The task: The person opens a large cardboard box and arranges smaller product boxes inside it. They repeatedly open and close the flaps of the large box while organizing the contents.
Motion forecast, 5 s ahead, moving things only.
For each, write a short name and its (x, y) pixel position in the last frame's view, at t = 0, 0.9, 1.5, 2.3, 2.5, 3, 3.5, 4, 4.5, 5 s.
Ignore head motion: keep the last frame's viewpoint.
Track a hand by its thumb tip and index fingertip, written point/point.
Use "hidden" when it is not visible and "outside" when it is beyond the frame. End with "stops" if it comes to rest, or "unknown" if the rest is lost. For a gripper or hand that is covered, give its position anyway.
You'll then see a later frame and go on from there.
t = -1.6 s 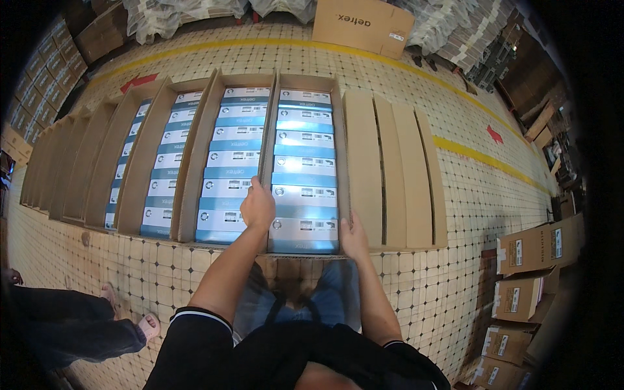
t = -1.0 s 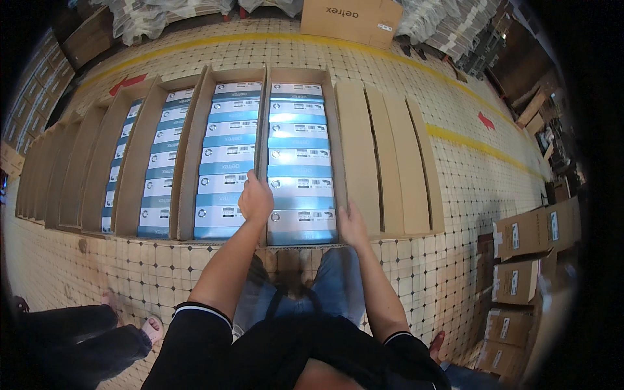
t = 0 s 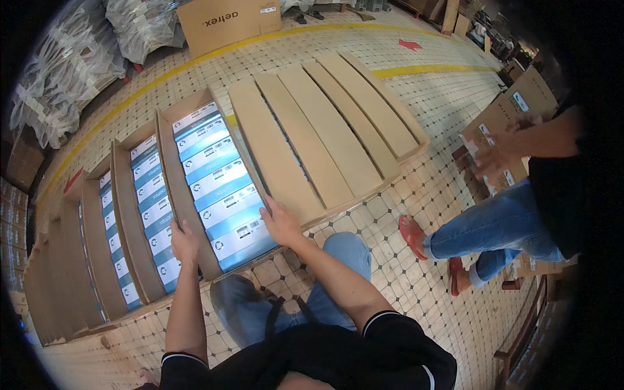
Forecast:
large cardboard carton of shoe boxes: (285, 144) (293, 145) (286, 153) (291, 161) stops
left hand: (185, 222)/(172, 217) (319, 214)/(309, 198) (262, 187)/(245, 176) stops
right hand: (262, 210)/(268, 199) (348, 177)/(337, 166) (351, 184)/(345, 165) (335, 245)/(334, 238) (335, 243)/(332, 235) (342, 176)/(345, 161) (324, 183)/(324, 167) (344, 170)/(338, 159) stops

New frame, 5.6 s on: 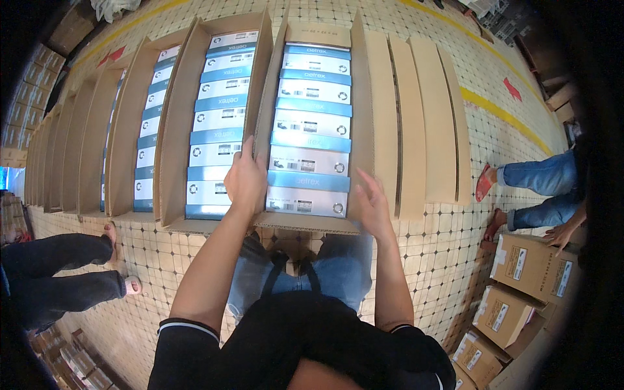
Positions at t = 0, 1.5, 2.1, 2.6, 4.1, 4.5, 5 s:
large cardboard carton of shoe boxes: (312, 132) (304, 109) (309, 122) (315, 137) (344, 133) stops
large cardboard carton of shoe boxes: (397, 125) (397, 125) (397, 125) (397, 125) (380, 126) (386, 124) (382, 119)
left hand: (260, 156)/(250, 140) (262, 162)/(253, 145) (261, 155)/(254, 139) (257, 145)/(244, 136) (259, 157)/(243, 143) (375, 219)/(365, 193) (356, 203)/(354, 181)

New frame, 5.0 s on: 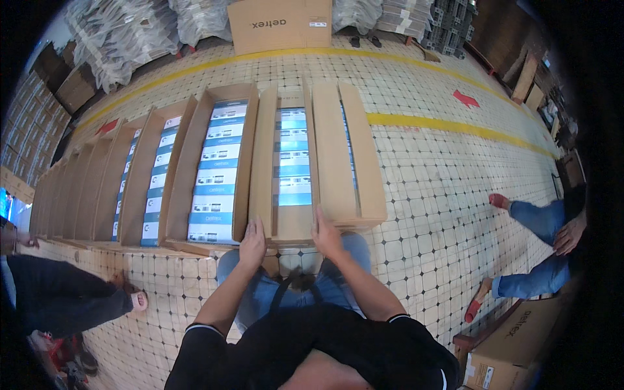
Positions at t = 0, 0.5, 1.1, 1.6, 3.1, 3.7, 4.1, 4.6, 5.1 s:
large cardboard carton of shoe boxes: (288, 164) (282, 157) (282, 149) (283, 160) (284, 180) (286, 179) (285, 181) (289, 184) (285, 170)
left hand: (263, 236)/(256, 217) (230, 108)/(222, 115) (227, 90)/(219, 99) (245, 195)/(238, 179) (247, 192)/(242, 186) (248, 192)/(242, 187) (249, 194)/(243, 188) (250, 199)/(244, 193) (251, 202)/(246, 194)
right hand: (313, 229)/(322, 203) (305, 97)/(318, 107) (305, 80)/(319, 89) (312, 199)/(318, 187) (273, 262)/(281, 251) (276, 237)/(277, 236) (290, 150)/(290, 154) (290, 93)/(285, 95) (316, 20)/(298, 18)

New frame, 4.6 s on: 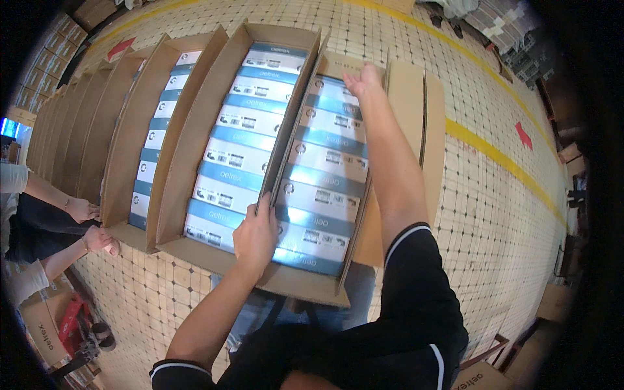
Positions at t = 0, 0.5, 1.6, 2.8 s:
large cardboard carton of shoe boxes: (419, 132) (419, 132) (419, 132) (426, 170)
right hand: (364, 62)/(355, 61) outside outside (456, 252)/(445, 249)

